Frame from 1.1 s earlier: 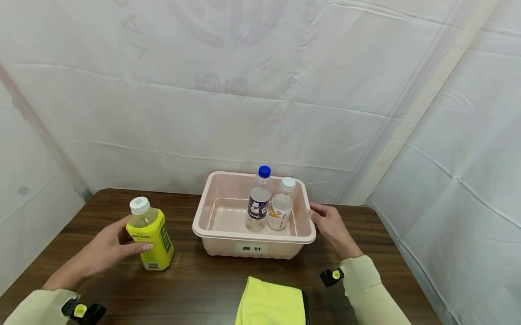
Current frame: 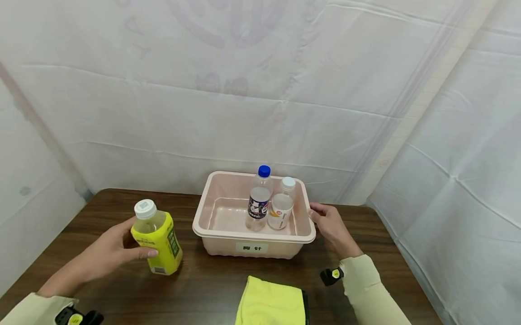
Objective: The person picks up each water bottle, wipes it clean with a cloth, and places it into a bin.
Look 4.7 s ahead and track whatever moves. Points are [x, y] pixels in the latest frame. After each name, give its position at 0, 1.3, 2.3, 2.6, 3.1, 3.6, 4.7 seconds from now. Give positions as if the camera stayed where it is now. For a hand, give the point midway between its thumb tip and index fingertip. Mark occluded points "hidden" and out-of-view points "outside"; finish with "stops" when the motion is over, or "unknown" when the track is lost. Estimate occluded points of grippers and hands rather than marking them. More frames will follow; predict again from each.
yellow-labelled bottle with white cap: [157, 239] [179, 254] [202, 268] [209, 274] [212, 276] [213, 277] [217, 278]
left hand: [150, 235] [173, 251] [197, 264] [204, 268] [208, 270] [210, 272] [213, 274]

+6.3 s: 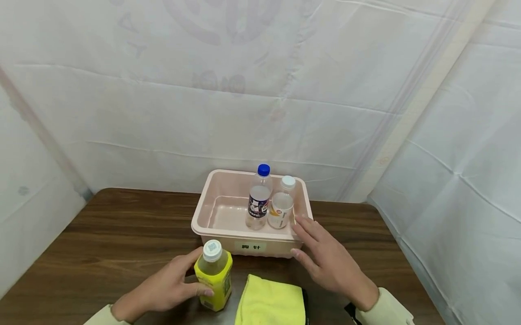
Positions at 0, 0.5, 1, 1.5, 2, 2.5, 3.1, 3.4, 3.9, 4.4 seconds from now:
yellow cleaning cloth: [271, 303] [271, 303] [258, 300] [269, 299] [254, 288] [236, 276] [237, 283] [231, 297] [233, 294] [238, 294]
right hand: [287, 239] [269, 260] [249, 309] [245, 316] [252, 281] [235, 268] [233, 272] [229, 293] [232, 289] [237, 292]

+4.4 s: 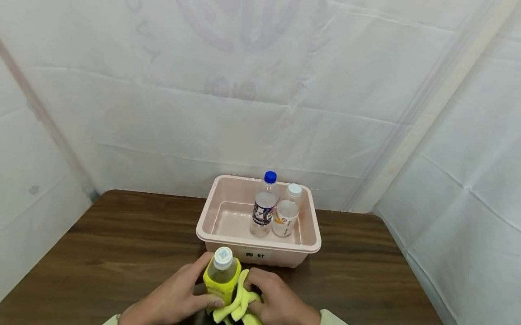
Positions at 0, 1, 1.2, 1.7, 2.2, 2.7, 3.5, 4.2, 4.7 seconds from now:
yellow-labelled bottle with white cap: [222, 282] [229, 284] [231, 284] [232, 286] [233, 286] [233, 288] stops
yellow cleaning cloth: [240, 303] [258, 288] [257, 284] [250, 303] [253, 296] [249, 308] [258, 295] [257, 293] [254, 304]
left hand: [220, 281] [234, 274] [234, 277] [233, 281] [233, 282] [229, 280] [236, 282] stops
right hand: [240, 301] [256, 282] [253, 276] [246, 295] [246, 290] [242, 312] [253, 299] [250, 289] [247, 302]

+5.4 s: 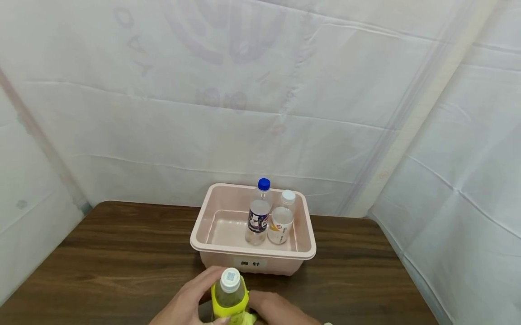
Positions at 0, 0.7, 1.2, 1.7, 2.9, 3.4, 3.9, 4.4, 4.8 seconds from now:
yellow cleaning cloth: [244, 319] [246, 305] [254, 299] [245, 313] [243, 314] [265, 311] stops
right hand: [229, 320] [241, 315] [248, 289] [237, 314] outside outside [250, 316] [265, 287] [282, 262]

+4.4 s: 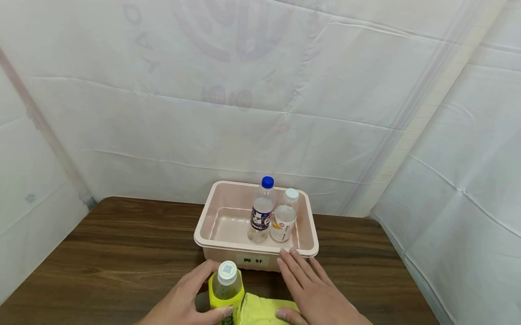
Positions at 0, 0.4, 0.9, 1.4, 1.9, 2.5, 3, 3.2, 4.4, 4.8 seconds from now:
yellow-labelled bottle with white cap: [226, 296] [227, 295] [227, 296] [227, 295] [227, 297] [225, 294] [224, 291] [223, 289] [218, 278] [216, 258]
left hand: [225, 290] [225, 290] [226, 289] [228, 289] [227, 291] [225, 288] [224, 283] [223, 283] [217, 273] [216, 255]
right hand: [268, 283] [285, 260] [299, 236] [307, 226] [305, 227] [304, 226] [305, 227] [305, 227] [304, 233] [305, 233]

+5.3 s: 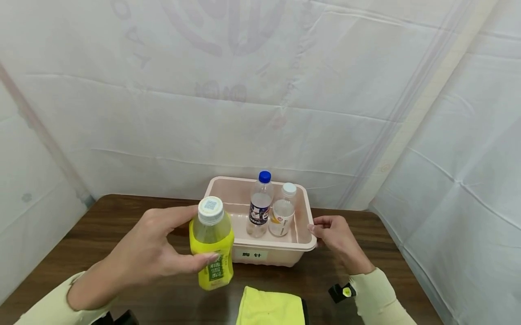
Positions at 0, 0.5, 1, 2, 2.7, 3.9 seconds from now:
yellow-labelled bottle with white cap: [212, 245] [214, 229] [219, 215] [225, 198] [226, 189] hidden
left hand: [211, 240] [213, 223] [213, 208] [221, 189] [222, 179] unknown

